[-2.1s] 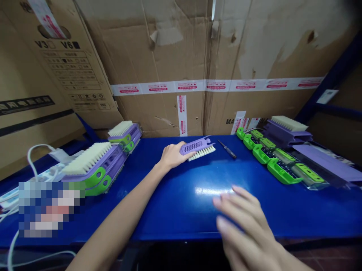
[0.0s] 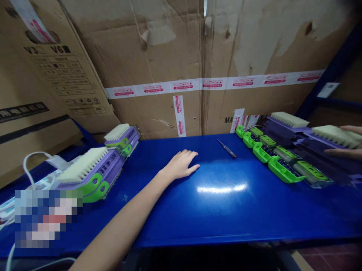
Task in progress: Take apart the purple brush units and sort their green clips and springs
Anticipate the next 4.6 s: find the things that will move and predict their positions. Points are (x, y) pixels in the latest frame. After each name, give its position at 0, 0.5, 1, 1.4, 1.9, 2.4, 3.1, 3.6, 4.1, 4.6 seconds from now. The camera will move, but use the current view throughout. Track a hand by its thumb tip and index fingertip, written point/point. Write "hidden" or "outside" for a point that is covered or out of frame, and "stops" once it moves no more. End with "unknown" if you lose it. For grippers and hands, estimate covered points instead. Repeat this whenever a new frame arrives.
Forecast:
purple brush with white bristles: (120, 135) (120, 135) (120, 135) (120, 135) (120, 135) (120, 135) (123, 134) (135, 129) (195, 149) (190, 154)
clear plastic cap: hidden hidden hidden hidden hidden hidden hidden hidden (211, 149) (207, 155)
left hand: (199, 166)/(198, 155) (199, 166)/(198, 156) (199, 166)/(198, 156) (198, 163)/(194, 153) (199, 163)/(195, 153) (161, 127)/(152, 123) (138, 129)/(116, 122) (146, 125)/(131, 117) (195, 157)/(199, 146) (190, 161)/(192, 146)

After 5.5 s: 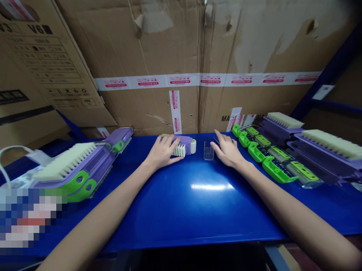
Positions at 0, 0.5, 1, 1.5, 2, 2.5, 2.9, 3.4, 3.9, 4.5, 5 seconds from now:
small dark screwdriver: (221, 147) (220, 146) (212, 142) (208, 145) (202, 148) (221, 140) (223, 147) hidden hidden hidden hidden
small pale green end plug: (193, 146) (194, 144) (194, 144) (195, 144) (195, 144) (195, 143) (196, 138) (208, 138) (210, 154) (212, 150) hidden
left hand: (183, 157)/(180, 139) (187, 155)/(181, 139) (191, 142)/(188, 132) (196, 142)/(195, 138) (196, 142)/(196, 139) (198, 140)/(195, 138) (198, 136)/(197, 134) (209, 134)/(209, 133) (182, 145)/(176, 137) (187, 155)/(180, 138) (182, 156)/(188, 154)
right hand: (212, 143)/(213, 131) (221, 147)/(219, 145) (215, 144)/(209, 141) (209, 147)/(204, 143) (205, 154)/(202, 149) (222, 144)/(220, 140) (224, 146)/(225, 145) (209, 140)/(209, 130) (208, 146)/(210, 146) (212, 141)/(214, 140) (192, 158)/(193, 134)

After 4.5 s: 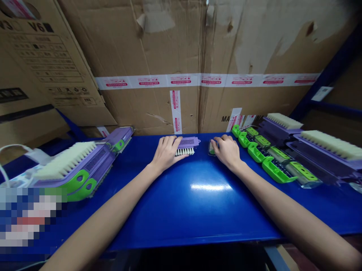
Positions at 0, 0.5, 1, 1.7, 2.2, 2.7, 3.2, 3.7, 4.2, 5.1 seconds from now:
purple brush with white bristles: (181, 146) (186, 146) (190, 148) (190, 147) (195, 141) (193, 142) (197, 138) (193, 143) (187, 148) (186, 134)
green end clip: hidden hidden hidden (168, 152) (162, 146) (163, 145) (162, 140) stops
metal coil spring: hidden hidden hidden hidden hidden hidden (161, 130) (152, 123) (158, 125) (190, 140)
flat green plate clip: hidden hidden hidden hidden hidden hidden hidden (165, 118) (170, 118) (209, 136)
left hand: (188, 155)/(181, 138) (183, 155)/(188, 154) (181, 160)/(182, 135) (179, 159)/(178, 136) (166, 147)/(166, 142) (174, 148)/(173, 141) (154, 127)/(154, 128) (144, 128)/(142, 128) (154, 130)/(149, 128) (176, 140)/(175, 138)
right hand: (212, 141)/(214, 141) (193, 158)/(193, 134) (200, 158)/(198, 136) (201, 158)/(199, 133) (202, 152)/(208, 128) (200, 152)/(206, 128) (203, 148)/(211, 126) (197, 151)/(204, 131) (190, 162)/(193, 151) (209, 132)/(203, 137)

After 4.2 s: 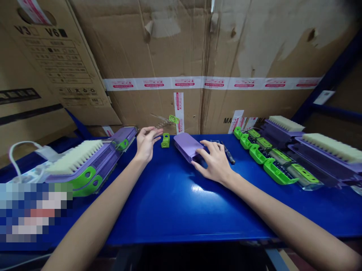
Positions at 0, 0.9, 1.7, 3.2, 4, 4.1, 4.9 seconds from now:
purple brush with white bristles: (189, 148) (189, 134) stops
metal coil spring: (162, 125) (193, 140) (192, 144) (194, 154) (191, 155) stops
flat green plate clip: (174, 119) (212, 137) (208, 142) (215, 144) stops
left hand: (158, 129)/(154, 128) (180, 140)/(178, 138) (187, 146)/(185, 147) (187, 159)/(183, 158) (185, 159)/(182, 156) (185, 160)/(182, 156) (171, 144)/(168, 147)
right hand: (193, 161)/(196, 151) (212, 133)/(206, 138) (207, 142)/(206, 136) (210, 147)/(216, 151) (199, 159)/(196, 151) (200, 160)/(196, 150) (203, 157)/(200, 149)

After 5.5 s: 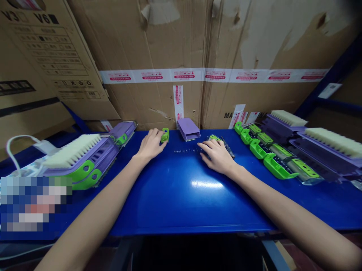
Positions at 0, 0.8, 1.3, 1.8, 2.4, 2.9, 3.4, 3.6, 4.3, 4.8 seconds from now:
clear plastic cap: hidden (214, 142) (215, 135) (194, 150) (151, 134) (144, 132) (139, 128) stops
green end clip: (165, 135) (171, 136) (176, 137) stops
metal coil spring: (187, 151) (187, 151) (187, 151) (187, 151) (187, 151) (187, 151) (187, 151) (187, 151) (191, 159) (159, 151)
flat green plate clip: (215, 139) (215, 139) (216, 133) (194, 148) (153, 131) (145, 129) (140, 126) stops
left hand: (166, 140)/(164, 134) (171, 143)/(172, 139) (175, 142)/(176, 134) (192, 153)/(197, 145) (153, 132)/(151, 132) (146, 135)/(144, 134) (139, 133)/(138, 131) (140, 134)/(138, 131) (183, 164)/(187, 160) (150, 164)/(154, 157)
right hand: (201, 153)/(198, 145) (216, 140)/(213, 133) (218, 139)/(217, 132) (198, 155)/(191, 146) (203, 149)/(198, 138) (203, 150)/(198, 140) (202, 152)/(197, 143) (203, 153)/(196, 146) (201, 157)/(192, 148) (201, 156)/(193, 148)

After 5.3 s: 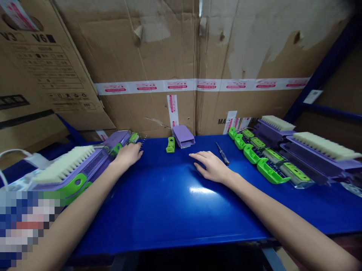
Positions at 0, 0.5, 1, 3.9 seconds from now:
purple brush unit with green clip: (115, 142) (115, 142) (115, 142) (146, 133)
left hand: (141, 151)/(140, 146) (139, 145)/(136, 143) (176, 150)/(174, 145) (156, 129)/(140, 120)

